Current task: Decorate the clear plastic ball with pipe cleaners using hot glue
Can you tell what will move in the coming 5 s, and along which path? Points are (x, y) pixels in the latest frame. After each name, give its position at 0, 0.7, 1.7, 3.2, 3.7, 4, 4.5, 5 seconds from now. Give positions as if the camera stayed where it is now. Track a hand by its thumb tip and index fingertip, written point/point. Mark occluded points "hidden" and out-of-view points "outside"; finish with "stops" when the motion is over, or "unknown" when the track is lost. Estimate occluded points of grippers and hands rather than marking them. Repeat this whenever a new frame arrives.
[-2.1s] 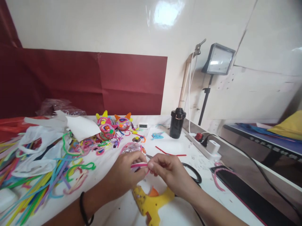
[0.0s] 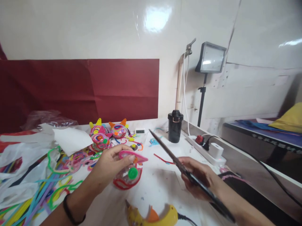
large black-handled scissors: (183, 168) (178, 180) (177, 184) hidden hidden hidden (175, 177) (175, 177)
pink pipe-cleaner eye piece: (134, 157) (138, 162) (140, 163) (141, 164) (141, 165) (141, 166) (138, 163) (136, 164)
left hand: (137, 156)/(133, 155) (140, 158)/(136, 161) (144, 163)/(140, 164) (145, 162)/(139, 164) (144, 162)/(139, 164) (144, 164)/(140, 165) (143, 162)/(137, 159) (136, 161)/(132, 160)
right hand: (182, 186)/(175, 165) (187, 207)/(175, 176) (182, 205)/(174, 185) unknown

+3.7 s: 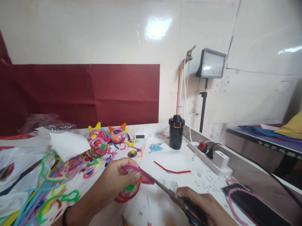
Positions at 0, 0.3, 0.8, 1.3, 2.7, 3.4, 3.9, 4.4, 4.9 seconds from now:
large black-handled scissors: hidden hidden (177, 189) (178, 188) (182, 199) (181, 201) stops
pink pipe-cleaner eye piece: (139, 175) (139, 176) (136, 173) (134, 174) (137, 181) (144, 181) (145, 181) (145, 182) (144, 184)
left hand: (143, 172)/(138, 174) (143, 174)/(139, 175) (141, 172)/(135, 168) (134, 170)/(131, 169) (143, 166)/(136, 168) (151, 165)/(143, 168) (152, 165)/(144, 169) (151, 165)/(144, 169) (152, 166)/(143, 171)

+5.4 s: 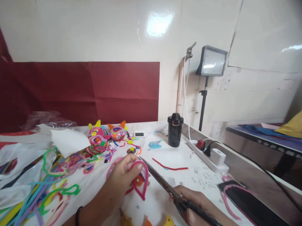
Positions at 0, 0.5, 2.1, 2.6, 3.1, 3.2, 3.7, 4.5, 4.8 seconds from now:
pink pipe-cleaner eye piece: (140, 180) (137, 180) (135, 176) (133, 176) (132, 177) (132, 177) (132, 177) (131, 179) (131, 180)
left hand: (148, 163)/(140, 166) (146, 163)/(138, 164) (145, 165)/(137, 168) (143, 166)/(136, 169) (142, 168)/(135, 170) (142, 168)/(135, 171) (142, 169)/(135, 173) (141, 171)/(134, 174) (141, 173)/(135, 176)
right hand: (187, 211)/(171, 206) (183, 220)/(171, 208) (183, 219)/(173, 211) (183, 214)/(175, 212) (186, 215)/(176, 215) (185, 215)/(175, 215) (186, 220)/(176, 216) outside/(174, 216) outside/(174, 216)

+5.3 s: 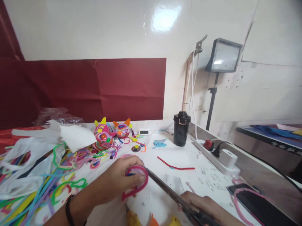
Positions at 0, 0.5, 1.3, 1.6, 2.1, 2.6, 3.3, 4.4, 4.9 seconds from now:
large black-handled scissors: (180, 202) (181, 203) (183, 207) (182, 208) (184, 199) (184, 185) (177, 192) (174, 198) (174, 198)
pink pipe-cleaner eye piece: (136, 180) (135, 182) (135, 182) (135, 182) (136, 181) (129, 171) (106, 164) (110, 166) (116, 160)
left hand: (145, 178)/(141, 178) (144, 179)/(141, 180) (144, 178)/(141, 180) (144, 180)/(144, 178) (146, 176)/(143, 176) (139, 157)/(135, 160) (108, 156)/(107, 154) (107, 159)/(107, 158) (114, 166)/(114, 159)
right hand: (204, 223)/(180, 217) (198, 225)/(182, 218) outside/(185, 221) (203, 225)/(182, 221) (195, 219)/(181, 209) (194, 197)/(187, 184) (187, 190)/(182, 191) (120, 171)/(122, 181) (125, 165)/(128, 174)

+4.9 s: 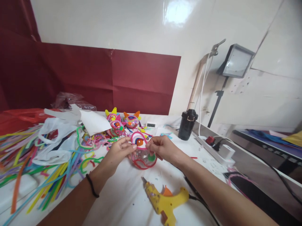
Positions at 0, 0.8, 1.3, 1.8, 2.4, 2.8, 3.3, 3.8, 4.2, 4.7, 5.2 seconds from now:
pink pipe-cleaner eye piece: (139, 141) (136, 144) (135, 151) stops
left hand: (140, 145)/(135, 141) (139, 150)/(135, 148) (135, 145)/(132, 145) (134, 147)/(131, 148) (135, 147)/(132, 147) (136, 148)/(132, 147) (136, 147)/(133, 147) (134, 145)/(129, 144) (134, 146)/(132, 145) (134, 148)/(138, 147) (137, 155)/(140, 146)
right hand: (146, 146)/(150, 153) (144, 148)/(149, 154) (146, 152)/(149, 156) (148, 145)/(151, 149) (158, 146)/(156, 144) (156, 148)/(154, 142) (149, 155)/(147, 150) stops

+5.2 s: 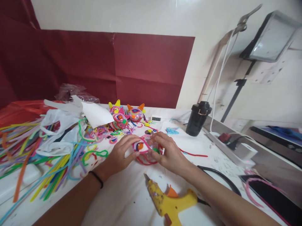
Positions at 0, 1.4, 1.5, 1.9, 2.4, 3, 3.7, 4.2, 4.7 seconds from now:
pink pipe-cleaner eye piece: (139, 146) (138, 146) (138, 147) (134, 146) (135, 148) (136, 149) (137, 150) (137, 150) (128, 145)
left hand: (139, 151)/(142, 141) (138, 150)/(142, 140) (137, 150)/(141, 141) (136, 152)/(137, 141) (137, 152)/(139, 143) (137, 152)/(140, 142) (139, 154)/(143, 143) (138, 153)/(142, 141) (138, 149)/(136, 136)
right hand: (151, 150)/(149, 146) (165, 151)/(155, 137) (165, 151)/(155, 137) (160, 155)/(154, 139) (144, 150)/(151, 140) (147, 149)/(151, 141) (151, 146)/(153, 139) (153, 152)/(152, 138) (153, 152)/(149, 140)

